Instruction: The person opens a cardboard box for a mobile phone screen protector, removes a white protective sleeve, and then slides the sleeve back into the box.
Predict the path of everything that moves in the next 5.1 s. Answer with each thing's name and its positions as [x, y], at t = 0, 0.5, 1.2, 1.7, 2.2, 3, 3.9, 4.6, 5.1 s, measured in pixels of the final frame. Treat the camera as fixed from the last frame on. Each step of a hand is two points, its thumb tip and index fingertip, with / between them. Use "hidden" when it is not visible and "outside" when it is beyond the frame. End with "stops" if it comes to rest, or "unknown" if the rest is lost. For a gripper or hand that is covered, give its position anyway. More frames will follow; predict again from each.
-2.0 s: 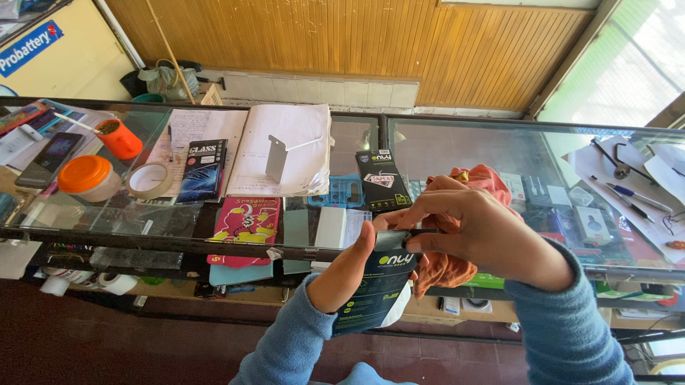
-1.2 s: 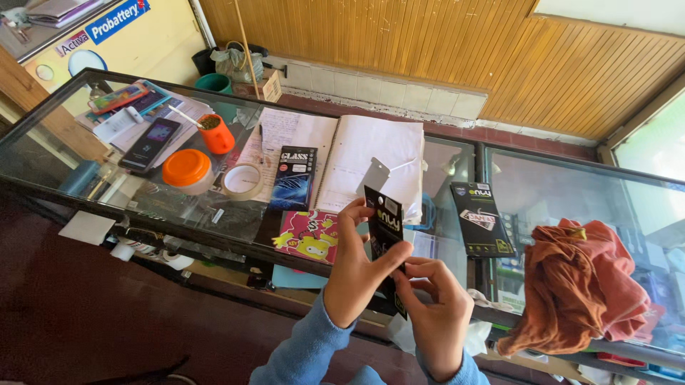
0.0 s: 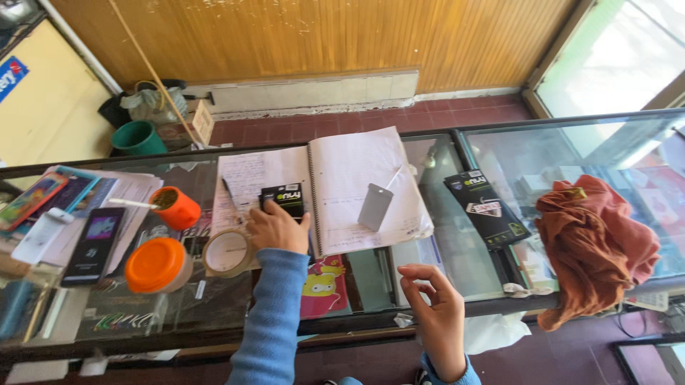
black screen protector box: [284, 212] [296, 227] stops
black screen protector box labeled SAM A3: [487, 209] [487, 209] [487, 209] [475, 210] [473, 207] [502, 203] [547, 222] [502, 283] [500, 282]
rust orange cloth: [578, 257] [578, 257] [632, 247] [665, 238] [664, 239] hidden [649, 264] [614, 294] outside
salmon pink cloth: [621, 225] [621, 225] [610, 214] [658, 213] outside stops
left hand: [308, 213]/[271, 212] [360, 190]/[335, 183] [483, 225]/[456, 205] [501, 241]/[451, 216] [493, 240]/[444, 214] [515, 245]/[475, 219] [555, 305]/[505, 248] [476, 293]/[456, 260] [470, 301]/[455, 270]
right hand: [407, 280]/[402, 275] [561, 251]/[564, 241] [668, 238]/[684, 228] outside outside unknown

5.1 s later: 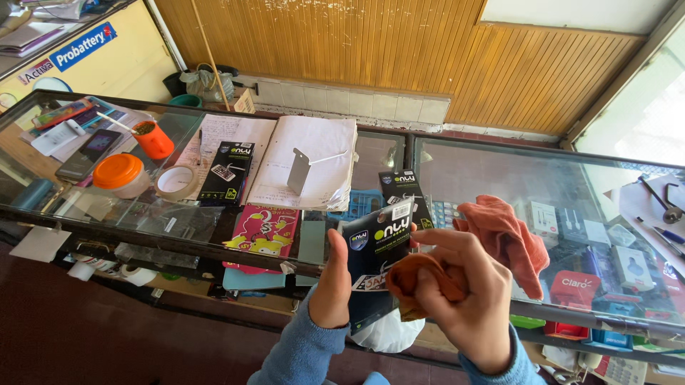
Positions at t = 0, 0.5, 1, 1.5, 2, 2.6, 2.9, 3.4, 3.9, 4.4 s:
black screen protector box labeled SAM A3: [377, 260] [376, 221] [366, 224] [379, 231] [384, 232] [381, 231] [381, 235] [382, 237] [373, 266] [365, 259]
rust orange cloth: [426, 281] [410, 300] [460, 272] [447, 254] stops
left hand: [353, 275]/[337, 237] [380, 238]/[358, 195] [397, 232]/[344, 194] [405, 240]/[367, 202] [414, 245]/[381, 202] [409, 242]/[373, 199] [412, 240]/[373, 201] [409, 254]/[366, 212] [416, 289]/[340, 259] [402, 276]/[346, 254]
right hand: [434, 270]/[427, 240] [382, 287]/[395, 271] [443, 214]/[455, 210] [403, 232]/[421, 216] [420, 233]/[425, 224] [418, 235]/[426, 212] [418, 235]/[421, 216] [433, 234]/[442, 222] [426, 305]/[418, 310] [405, 270]/[411, 275]

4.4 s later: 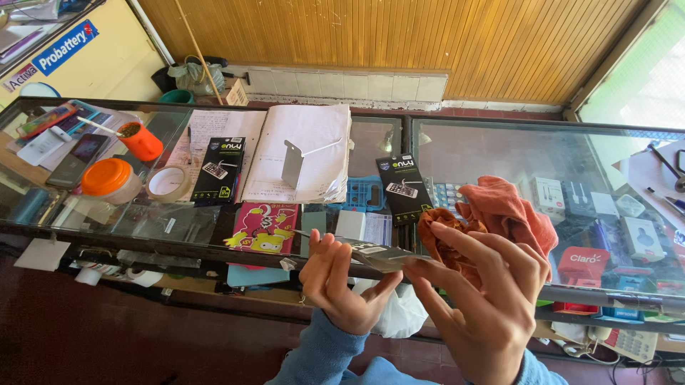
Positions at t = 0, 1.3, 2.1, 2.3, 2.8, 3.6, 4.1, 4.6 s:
black screen protector box labeled SAM A3: [364, 253] [308, 216] [274, 217] [291, 219] [282, 211] [260, 210] [264, 195] [338, 203]
left hand: [405, 266]/[345, 248] [325, 239]/[271, 192] [310, 243]/[247, 197] [314, 243]/[263, 197] [316, 238]/[266, 207] [281, 219]/[222, 197] [310, 208]/[295, 192] [304, 239]/[298, 165]
right hand: [407, 261]/[413, 267] [429, 189]/[432, 192] [383, 212]/[385, 198] [369, 220]/[376, 210] [302, 249]/[298, 240] [279, 246]/[288, 232] [318, 201]/[327, 193] [341, 215]/[338, 206]

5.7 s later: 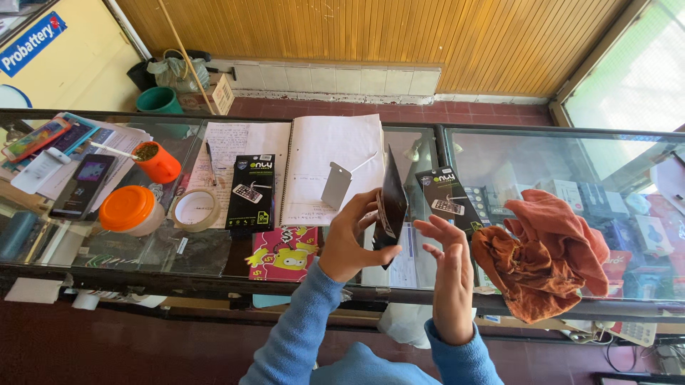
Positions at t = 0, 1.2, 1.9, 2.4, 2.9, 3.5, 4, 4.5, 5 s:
black screen protector box labeled SAM A3: [391, 206] [421, 222] [424, 225] [424, 224] [385, 189] [337, 128] [345, 125] [347, 138] [340, 151]
left hand: [398, 246]/[385, 191] [419, 269]/[408, 207] [423, 272]/[415, 209] [423, 272]/[413, 205] [397, 243]/[385, 175] [315, 128]/[365, 123] [343, 147]/[375, 131] [347, 165]/[377, 144] [335, 168]/[372, 149]
right hand: [455, 245]/[432, 221] [476, 252]/[451, 228] [469, 271]/[452, 237] [464, 271]/[457, 232] [474, 263]/[470, 219] [449, 287]/[435, 235] [361, 280]/[377, 200] [348, 276]/[366, 192] [429, 287]/[407, 234]

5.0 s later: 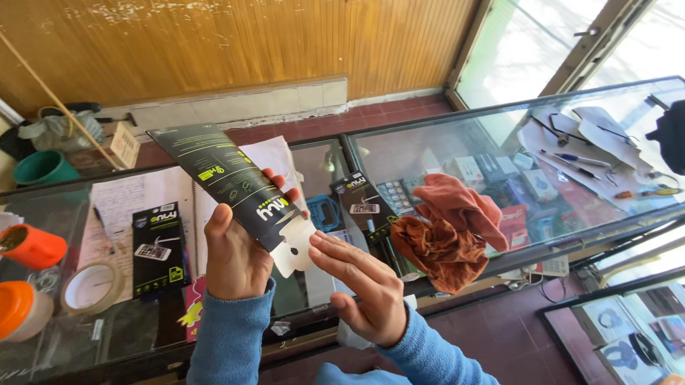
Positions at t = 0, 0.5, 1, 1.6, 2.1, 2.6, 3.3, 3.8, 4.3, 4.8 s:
black screen protector box labeled SAM A3: [230, 187] [314, 193] [313, 216] [211, 282] [165, 299] [138, 262] [168, 224] [164, 224] [194, 221] [171, 219]
white metal display hook: [248, 219] [248, 219] [248, 219] [248, 219] [248, 219] [279, 219] [358, 305] [327, 299] [319, 301] [335, 309]
left hand: [225, 206]/[267, 176] [308, 210]/[341, 184] [310, 240]/[335, 203] [201, 312]/[238, 255] [143, 325]/[192, 269] [97, 277]/[167, 233] [131, 229]/[189, 207] [155, 264]/[199, 192] [198, 266]/[232, 192] [173, 252]/[191, 191]
right hand: [337, 299]/[312, 252] [462, 268]/[421, 255] [473, 257]/[431, 257] [365, 258]/[341, 267] [259, 216]/[270, 186] [270, 214]/[270, 209] [331, 341]/[357, 289] [299, 324]/[329, 288] [321, 317]/[333, 288] [345, 319]/[349, 298]

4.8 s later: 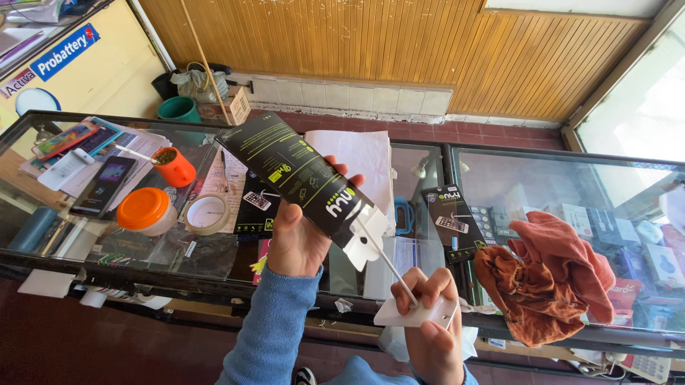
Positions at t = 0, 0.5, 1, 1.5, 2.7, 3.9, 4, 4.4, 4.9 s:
black screen protector box labeled SAM A3: [300, 179] [285, 171] [324, 188] [303, 189] [257, 185] [276, 186] [278, 186] [303, 197] [290, 178]
white metal display hook: [415, 311] [423, 295] [403, 250] [389, 248] [422, 271] [377, 290] [377, 287] [387, 261] [390, 263]
left hand: [297, 207]/[318, 160] [291, 192]/[306, 162] [336, 227]/[339, 177] [329, 234]/[315, 178] [215, 181]/[266, 160] [287, 217]/[298, 172] [289, 220]/[304, 174] [313, 239]/[324, 179] [292, 206]/[318, 167]
right hand: [424, 325]/[428, 306] [438, 283]/[436, 285] [375, 244]/[378, 236] [369, 243]/[371, 242] [405, 270]/[424, 260] [345, 300]/[360, 259] [342, 297]/[361, 259] [339, 300]/[367, 245] [357, 283]/[367, 242]

